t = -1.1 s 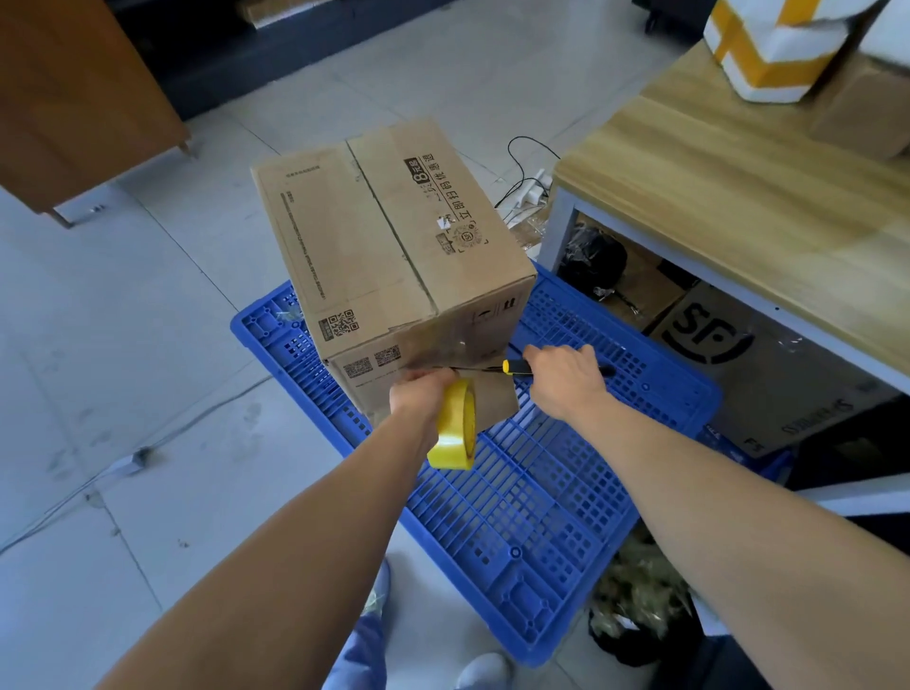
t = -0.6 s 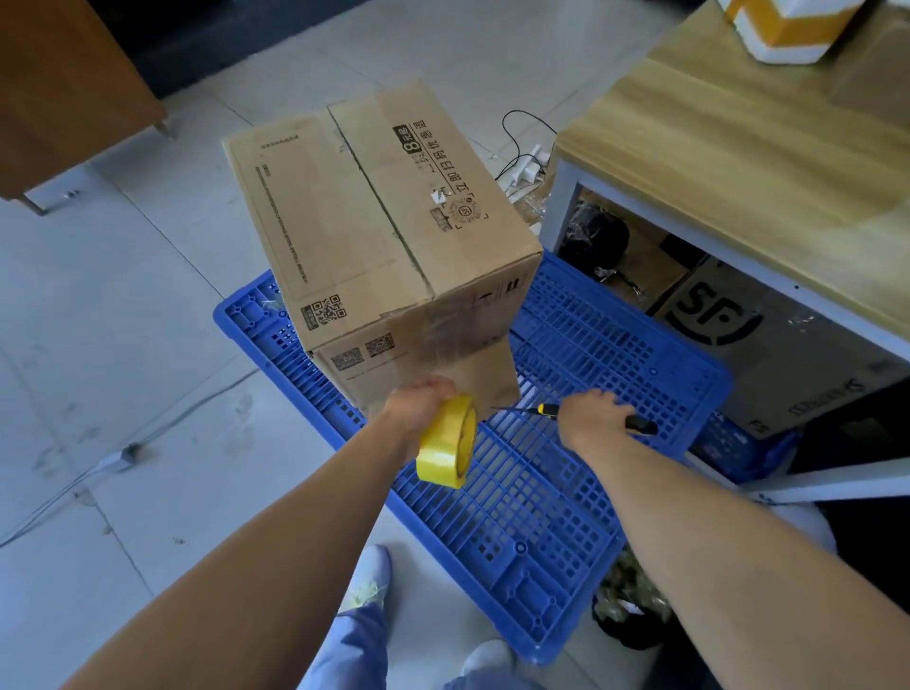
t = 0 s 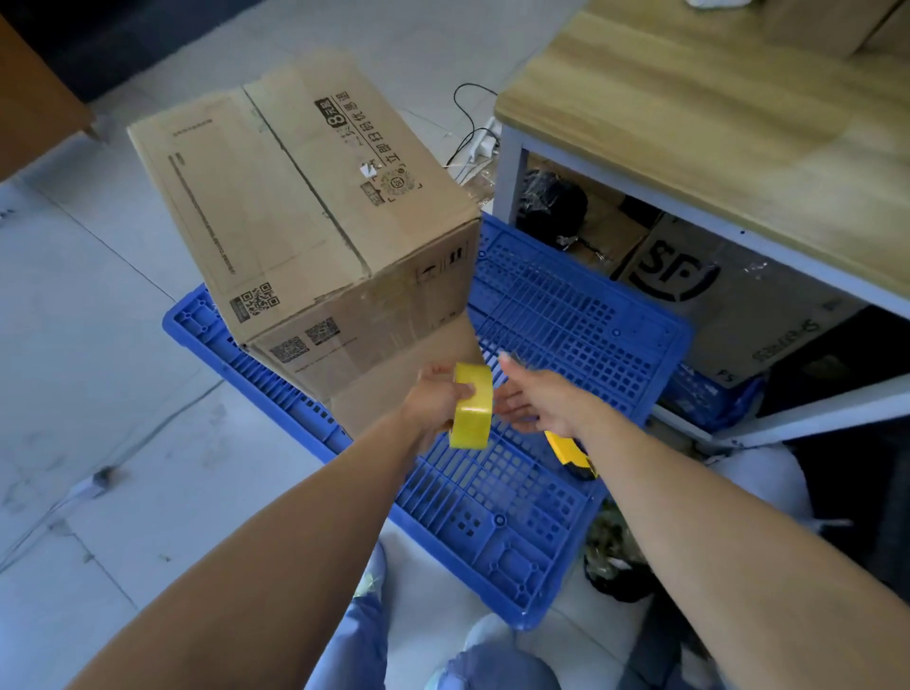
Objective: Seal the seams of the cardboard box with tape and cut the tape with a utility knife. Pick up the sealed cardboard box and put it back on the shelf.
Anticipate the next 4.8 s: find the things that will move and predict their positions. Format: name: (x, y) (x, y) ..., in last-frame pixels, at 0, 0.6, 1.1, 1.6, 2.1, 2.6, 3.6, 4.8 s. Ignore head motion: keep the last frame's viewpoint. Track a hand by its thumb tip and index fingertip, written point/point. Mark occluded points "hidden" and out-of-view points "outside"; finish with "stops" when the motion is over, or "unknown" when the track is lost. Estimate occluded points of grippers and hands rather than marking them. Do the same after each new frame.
brown SF cardboard box: (321, 239) (321, 239) (320, 248) (327, 237) (325, 231) (315, 231) (183, 159) (295, 195)
yellow tape roll: (471, 405) (533, 423) (530, 421) (530, 421) (530, 421) (530, 421) hidden hidden
yellow and black utility knife: (564, 447) (531, 398) (540, 416) (549, 435) (549, 435) (549, 435) hidden hidden
left hand: (473, 390)/(461, 371) (466, 386)/(479, 388) (321, 140)/(349, 129) (276, 113)/(267, 87) (305, 96)/(285, 110) (296, 89)/(274, 107) outside (242, 98)/(262, 110)
right hand: (494, 362)/(495, 401) (528, 441)/(520, 447) (449, 241)/(443, 263) (405, 235)/(403, 233) (401, 229)/(385, 242) (398, 227)/(379, 254) (282, 83)/(302, 179) (327, 241)/(368, 304)

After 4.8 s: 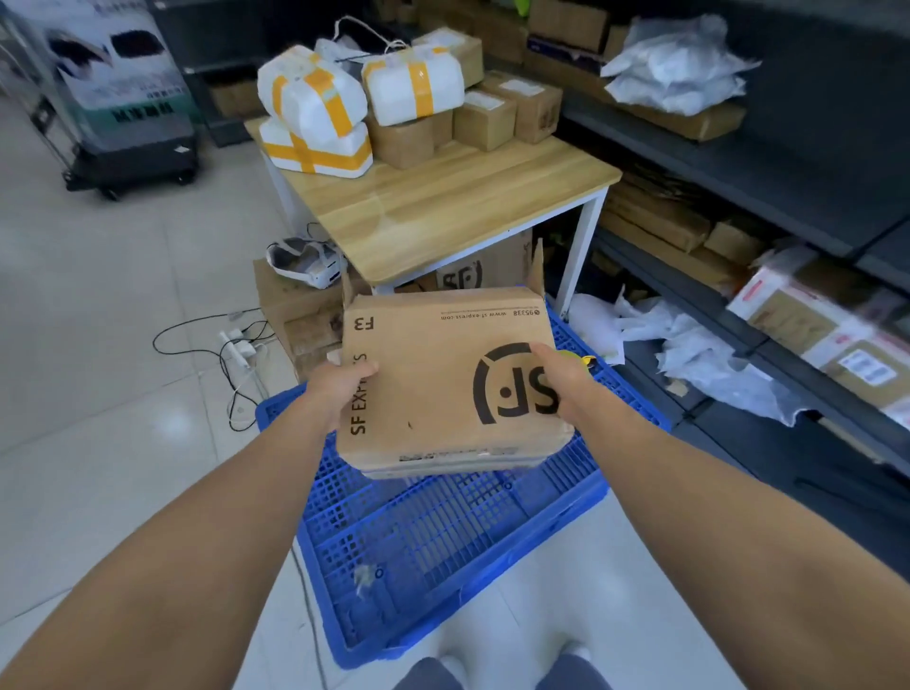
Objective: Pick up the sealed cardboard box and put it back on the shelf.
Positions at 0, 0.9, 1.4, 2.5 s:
brown SF cardboard box: (449, 373) outside outside outside
left hand: (381, 363)/(370, 370) outside outside outside
right hand: (529, 341)/(538, 362) outside outside outside

